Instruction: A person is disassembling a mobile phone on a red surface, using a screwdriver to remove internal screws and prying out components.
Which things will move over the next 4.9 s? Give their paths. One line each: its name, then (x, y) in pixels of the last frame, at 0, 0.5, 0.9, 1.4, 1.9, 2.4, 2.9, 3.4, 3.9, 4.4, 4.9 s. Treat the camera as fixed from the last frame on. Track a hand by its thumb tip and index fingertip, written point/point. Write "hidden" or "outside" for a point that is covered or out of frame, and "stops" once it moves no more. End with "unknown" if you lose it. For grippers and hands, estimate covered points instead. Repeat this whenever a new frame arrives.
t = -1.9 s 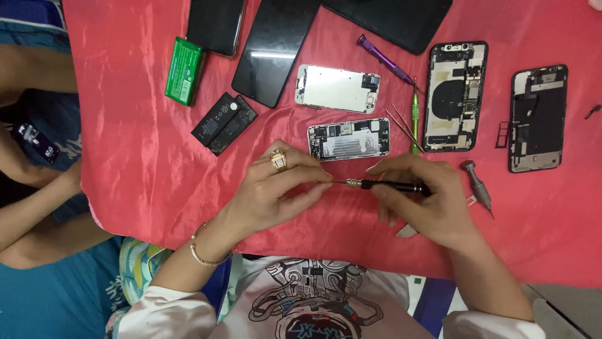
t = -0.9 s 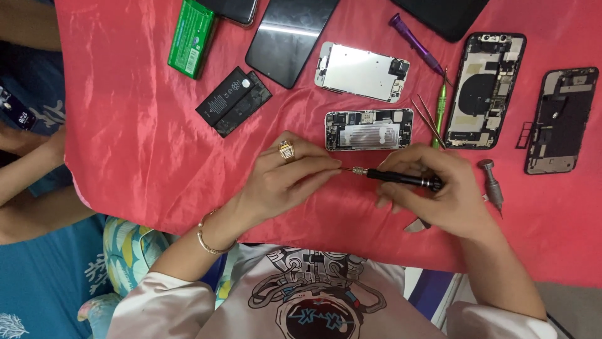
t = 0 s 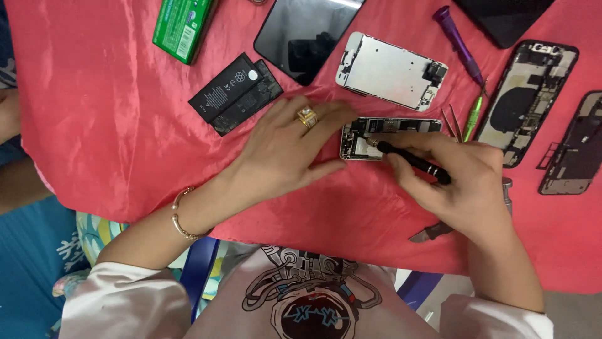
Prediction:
black precision screwdriver: (406, 156) (400, 149) (399, 147) (397, 147) (381, 147) (360, 143) (363, 140) (373, 139) (372, 140) hidden hidden
small opened silver phone chassis: (390, 137) (388, 135) (388, 135) (388, 135) (386, 133) (357, 141) (356, 141) (358, 139) (353, 142) stops
left hand: (350, 162)/(352, 114) (345, 152)/(348, 112) (348, 147)/(345, 111) (349, 148)/(346, 110) (347, 156)/(348, 114) (342, 159)/(339, 117) (339, 159)/(336, 118) (345, 158)/(344, 115) (348, 161)/(350, 118) (352, 160)/(345, 118) (352, 161)/(352, 113)
right hand: (391, 155)/(391, 140) (385, 145)/(390, 133) (384, 143)/(390, 134) (382, 144)/(388, 134) (370, 145)/(385, 135) (355, 143)/(390, 150) (358, 144)/(378, 130) (363, 143)/(386, 137) (362, 135)/(399, 142) (380, 143)/(358, 116) (402, 138)/(387, 136)

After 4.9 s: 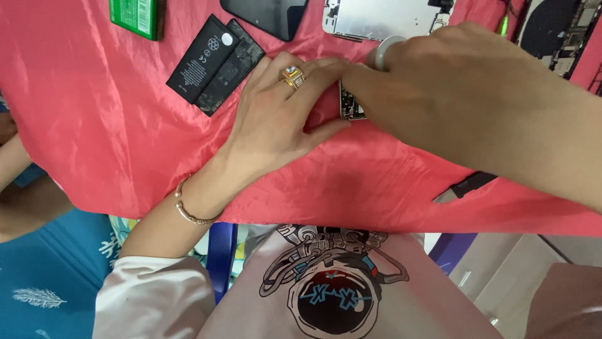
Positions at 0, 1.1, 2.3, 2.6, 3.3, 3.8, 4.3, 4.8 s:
black precision screwdriver: hidden (359, 89) (360, 95) (374, 83) (405, 66) (405, 65) (386, 66) (367, 67)
small opened silver phone chassis: (352, 105) (342, 105) (339, 103) (344, 101) (372, 76) (376, 73) (352, 81) (346, 84)
left hand: (350, 121)/(340, 63) (345, 118)/(335, 71) (338, 123)/(324, 72) (337, 119)/(320, 70) (343, 99)/(332, 57) (347, 94)/(338, 56) (347, 93)/(337, 54) (342, 95)/(331, 53)
right hand: (404, 83)/(385, 84) (361, 65)/(408, 89) (356, 95)/(378, 75) (358, 85)/(390, 67) (390, 75)/(386, 59) (394, 76)/(391, 56) (410, 65)/(401, 78) (359, 68)/(382, 67)

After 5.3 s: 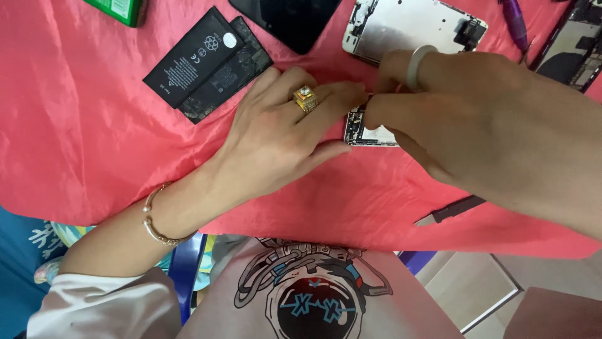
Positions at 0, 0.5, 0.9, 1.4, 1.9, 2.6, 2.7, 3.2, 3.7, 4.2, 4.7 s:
black precision screwdriver: hidden hidden hidden hidden (373, 124) (390, 119) (394, 118) (376, 123) (381, 121) (386, 127) (502, 179)
small opened silver phone chassis: (369, 132) (356, 132) (358, 127) (357, 126) (359, 124) (363, 119) (368, 119) (361, 118) (362, 120) (363, 124) (407, 127)
left hand: (361, 142)/(356, 93) (361, 149)/(357, 92) (358, 148)/(354, 93) (345, 154)/(345, 95) (341, 150)/(340, 93) (345, 147)/(342, 92) (348, 151)/(342, 92) (346, 150)/(337, 93) (343, 147)/(338, 93) (352, 155)/(350, 96) (365, 163)/(364, 97)
right hand: (427, 121)/(404, 137) (462, 126)/(406, 134) (439, 124)/(426, 146) (369, 126)/(406, 133) (363, 136)/(398, 123) (366, 121)/(432, 134) (372, 130)/(394, 85) (358, 117)/(433, 141) (363, 119)/(435, 129) (374, 122)/(439, 137) (473, 194)/(474, 165)

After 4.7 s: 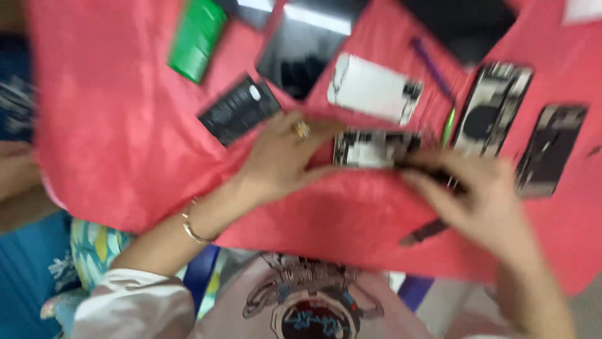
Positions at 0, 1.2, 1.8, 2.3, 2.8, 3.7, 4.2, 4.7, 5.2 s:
black precision screwdriver: (428, 171) (375, 210) (375, 217) (374, 230) (374, 230) (422, 165) (402, 134) (406, 150) (405, 148)
small opened silver phone chassis: (376, 150) (375, 160) (375, 160) (375, 160) (375, 160) (374, 147) (348, 143) stops
left hand: (344, 167)/(341, 126) outside outside outside (245, 214)/(250, 201) (339, 169)/(352, 121) (337, 131)/(354, 95) (341, 129)/(354, 98) (347, 128)/(360, 98)
right hand: (409, 180)/(408, 162) (373, 213)/(374, 200) (371, 218)/(375, 201) outside unknown

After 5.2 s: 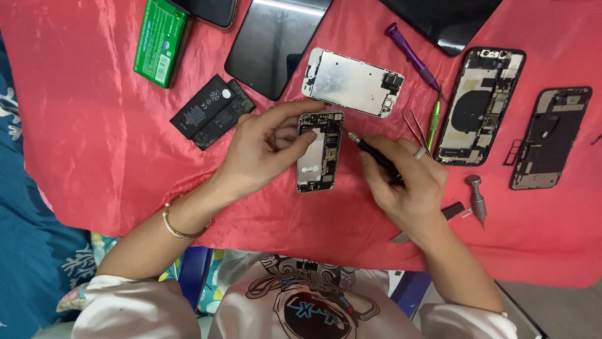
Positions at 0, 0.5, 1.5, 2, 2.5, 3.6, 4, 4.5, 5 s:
black precision screwdriver: (375, 155) (371, 154) (383, 159) (383, 158) (383, 157) (373, 164) (370, 169) (365, 157) (372, 166)
small opened silver phone chassis: (319, 152) (321, 155) (328, 163) (329, 164) (328, 164) (329, 164) stops
left hand: (312, 136)/(322, 104) (313, 146)/(320, 108) (331, 169)/(333, 130) (331, 168)/(326, 126) (331, 168)/(326, 127) (329, 173)/(328, 128) (330, 170)/(331, 128) stops
right hand: (362, 151)/(365, 143) (359, 151)/(360, 143) (374, 150)/(369, 150) (366, 154)/(368, 142) (369, 152)/(369, 143) (368, 161)/(368, 148) (366, 173)/(372, 158) (372, 171)/(371, 159) (367, 163)/(371, 154)

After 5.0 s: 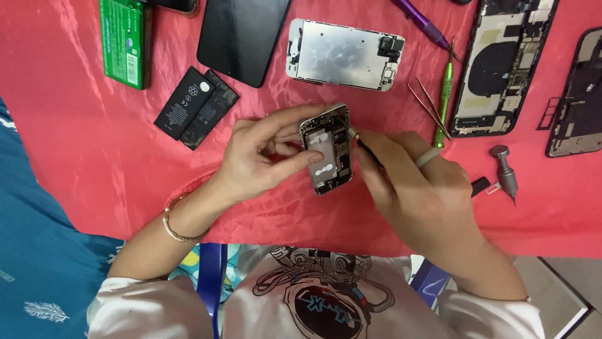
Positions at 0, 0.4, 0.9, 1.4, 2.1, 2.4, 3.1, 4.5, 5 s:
black precision screwdriver: (367, 152) (356, 132) (374, 138) (374, 124) (372, 115) (363, 115) (362, 118) (410, 96) (419, 102)
small opened silver phone chassis: (327, 150) (327, 149) (325, 151) (325, 151) (317, 153) (312, 154) (305, 157) (316, 161) (321, 154)
left hand: (321, 155)/(319, 108) (322, 153)/(320, 108) (321, 151)/(320, 105) (321, 149)/(319, 102) (316, 150)/(316, 104) (312, 152)/(312, 106) (308, 155)/(308, 107) (312, 135)/(312, 118) (304, 118)/(307, 108)
right hand: (361, 149)/(364, 138) (364, 139)/(365, 137) (360, 143)/(365, 122) (359, 134)/(362, 110) (351, 121)/(356, 106) (347, 124)/(360, 107) (347, 122)/(357, 110) (410, 98)/(401, 79) (417, 101)/(412, 86)

